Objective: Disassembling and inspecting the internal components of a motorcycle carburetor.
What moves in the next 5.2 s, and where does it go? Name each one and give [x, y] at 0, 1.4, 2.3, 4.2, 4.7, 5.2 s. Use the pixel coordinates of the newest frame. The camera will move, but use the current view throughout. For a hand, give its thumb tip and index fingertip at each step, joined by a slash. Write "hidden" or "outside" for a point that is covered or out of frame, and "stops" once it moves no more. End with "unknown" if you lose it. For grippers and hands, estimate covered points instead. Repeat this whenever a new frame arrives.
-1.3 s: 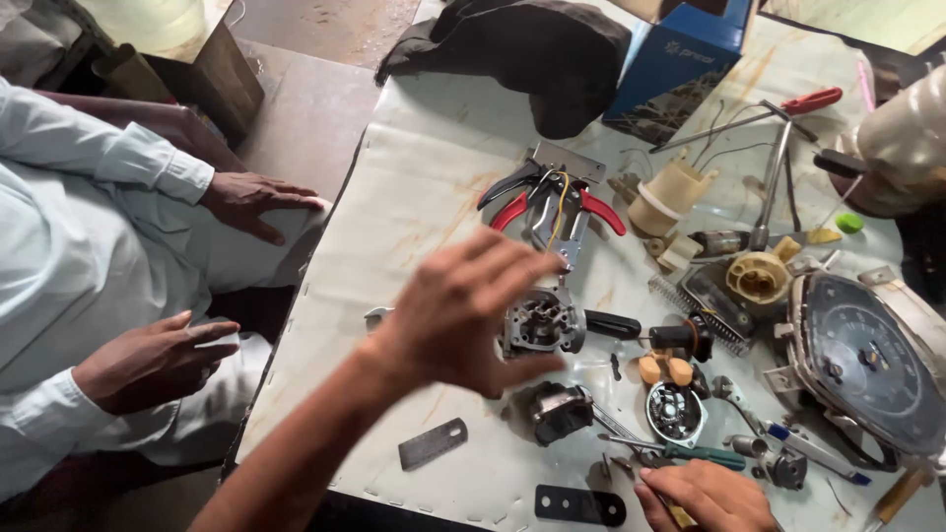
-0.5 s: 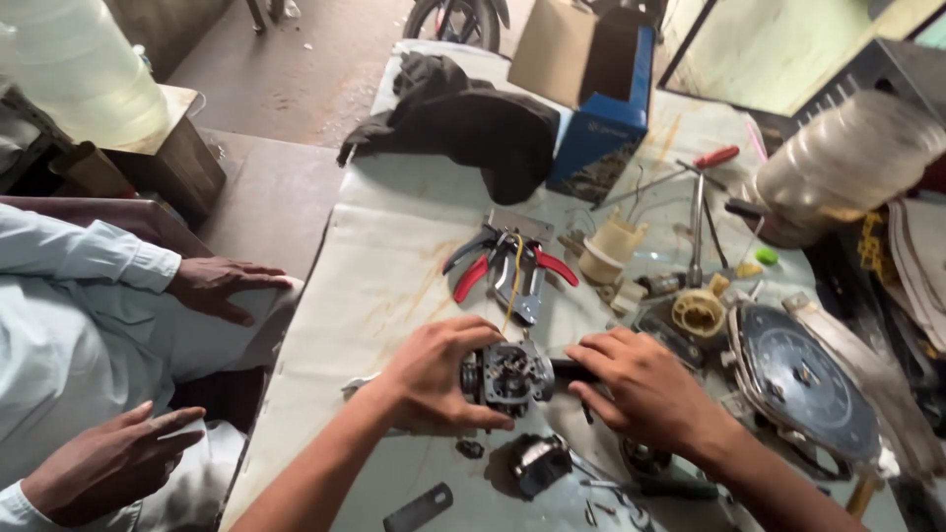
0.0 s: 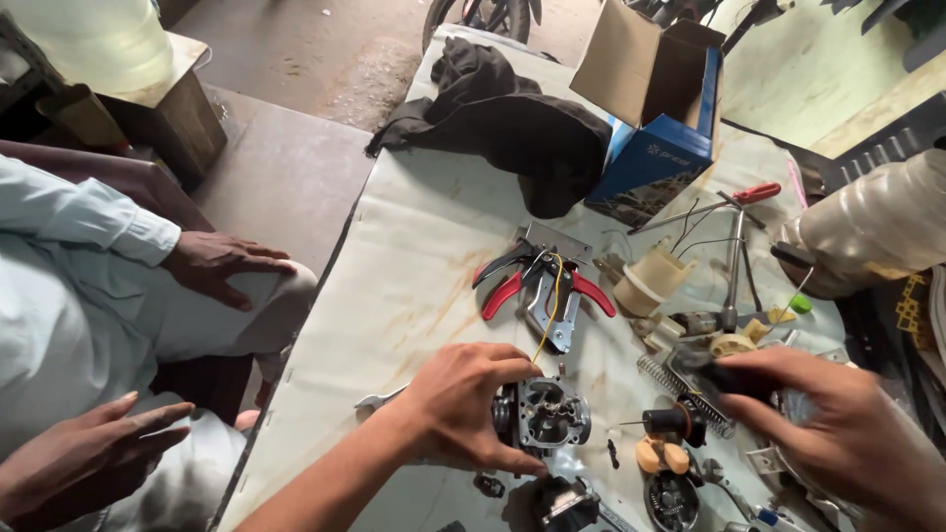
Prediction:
black-handled screwdriver: [709, 375] [633, 364] [627, 370] hidden [647, 399] [678, 417]
right hand: [732, 409]/[725, 370] [692, 388]/[687, 340] [742, 375]/[716, 318] unknown

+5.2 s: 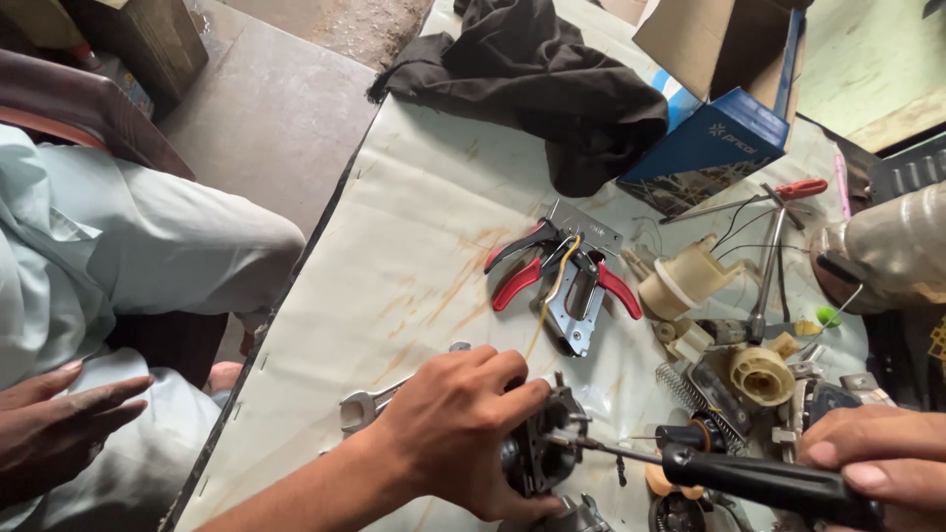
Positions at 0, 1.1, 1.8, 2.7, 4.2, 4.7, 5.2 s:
left hand: [547, 507]/[528, 401] [552, 489]/[531, 386] stops
right hand: [820, 507]/[851, 465] [803, 517]/[801, 436] [793, 521]/[812, 453] outside/[788, 479] [747, 518]/[766, 454] [756, 531]/[745, 453] [741, 508]/[739, 477]

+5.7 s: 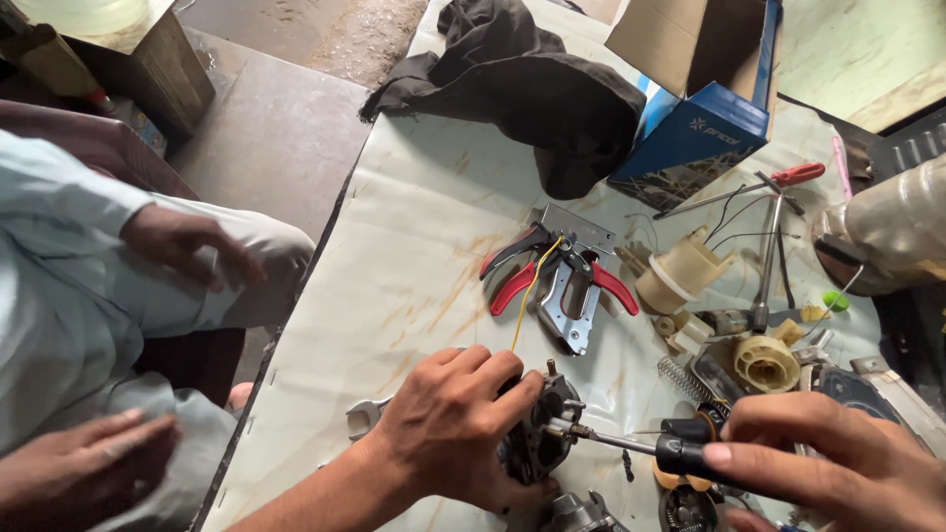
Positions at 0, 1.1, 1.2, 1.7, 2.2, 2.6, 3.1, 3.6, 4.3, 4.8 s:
metal carburetor body: [538, 429] [540, 429] [541, 428] [542, 428] [555, 436] [556, 440] [558, 420] [544, 406] [546, 409] [551, 410]
black-handled screwdriver: [690, 457] [693, 468] [693, 469] [689, 475] [693, 479] [673, 519] [627, 525] outside outside outside
left hand: [551, 486]/[528, 384] [552, 490]/[531, 381] [553, 489]/[532, 382] [555, 482]/[535, 382] [559, 488]/[548, 399] [558, 492]/[558, 415] [545, 439]/[560, 415] [531, 430]/[551, 411] [535, 434]/[557, 413] [543, 431]/[562, 415]
right hand: [727, 495]/[715, 442] [743, 528]/[712, 488] outside/[712, 495] [743, 516]/[718, 472] [745, 530]/[719, 470] outside outside outside outside outside/[625, 521]

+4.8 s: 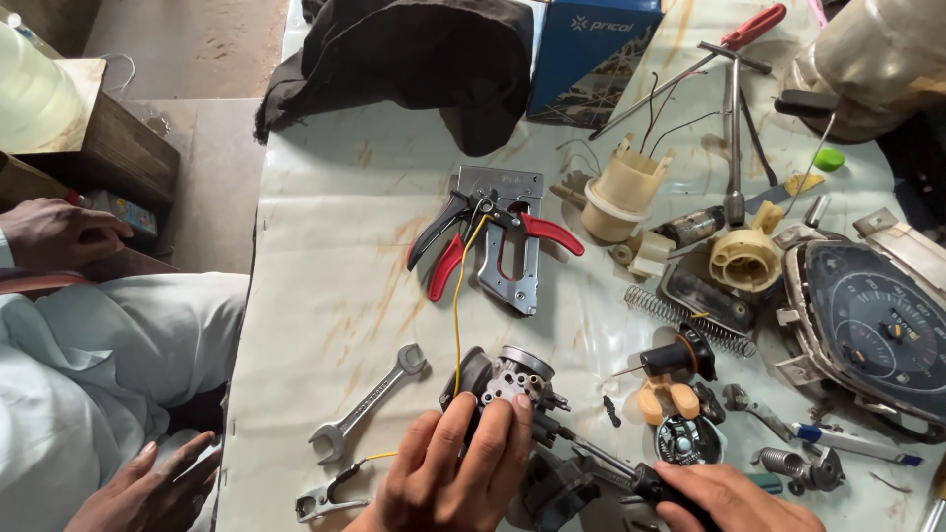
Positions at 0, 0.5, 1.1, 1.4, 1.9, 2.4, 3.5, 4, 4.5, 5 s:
black-handled screwdriver: [645, 480] [644, 485] [645, 488] [643, 487] [638, 486] [633, 487] [620, 488] [624, 496] [614, 483] [613, 481]
right hand: [659, 501]/[667, 459] [651, 503]/[676, 474] [649, 503]/[679, 478] [646, 504]/[674, 475] [648, 504]/[668, 467] [642, 505]/[652, 467] [633, 517]/[617, 465] [628, 517]/[635, 472] [626, 506]/[626, 465] [642, 518]/[618, 478]

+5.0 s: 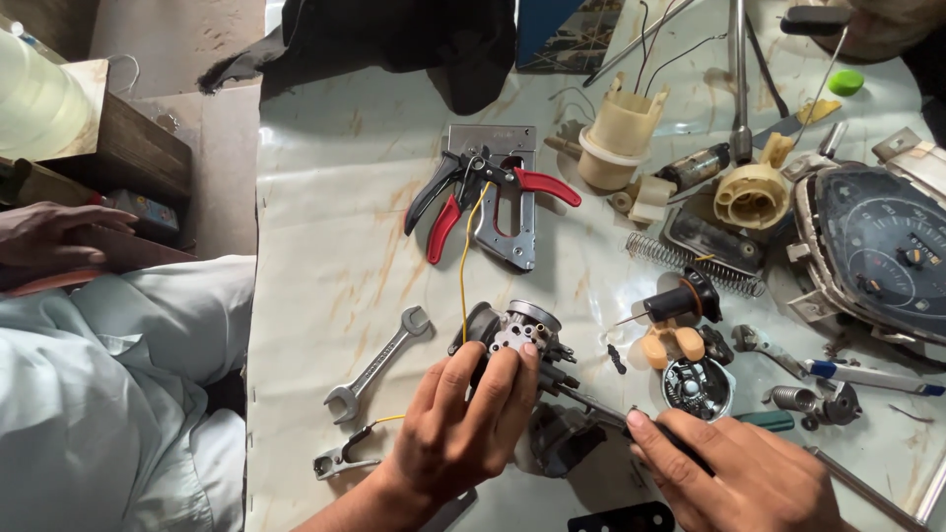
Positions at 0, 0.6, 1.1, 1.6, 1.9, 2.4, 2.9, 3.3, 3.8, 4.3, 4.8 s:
black-handled screwdriver: [634, 424] [630, 435] [629, 440] [628, 437] [628, 437] [624, 438] [622, 440] [621, 446] [616, 450] [613, 452] [614, 440]
right hand: [667, 458]/[639, 420] [639, 461]/[655, 426] [632, 463]/[649, 430] [628, 460]/[646, 420] [629, 460]/[644, 422] [633, 468]/[645, 424] [625, 462]/[639, 417] [625, 468]/[646, 435] [623, 473]/[640, 439] [617, 477]/[628, 441] [617, 461]/[631, 422]

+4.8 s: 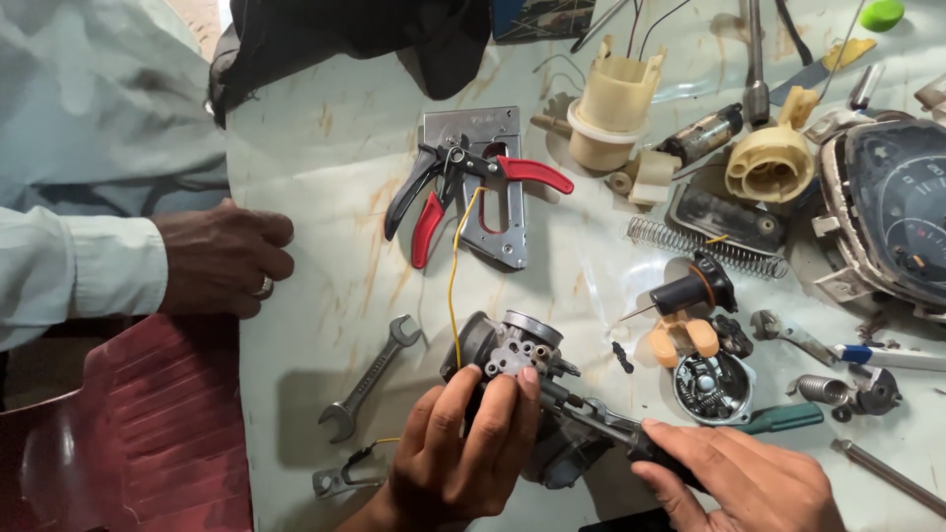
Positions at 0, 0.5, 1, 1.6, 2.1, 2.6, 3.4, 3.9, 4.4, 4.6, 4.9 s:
right hand: [643, 466]/[657, 424] [644, 469]/[650, 426] [635, 480]/[651, 432] [656, 463]/[660, 440] [686, 474]/[647, 450] [679, 496]/[648, 451] [650, 470]/[653, 426] [674, 474]/[657, 446] [685, 476]/[653, 455] [678, 474]/[649, 460] [684, 474]/[645, 448]

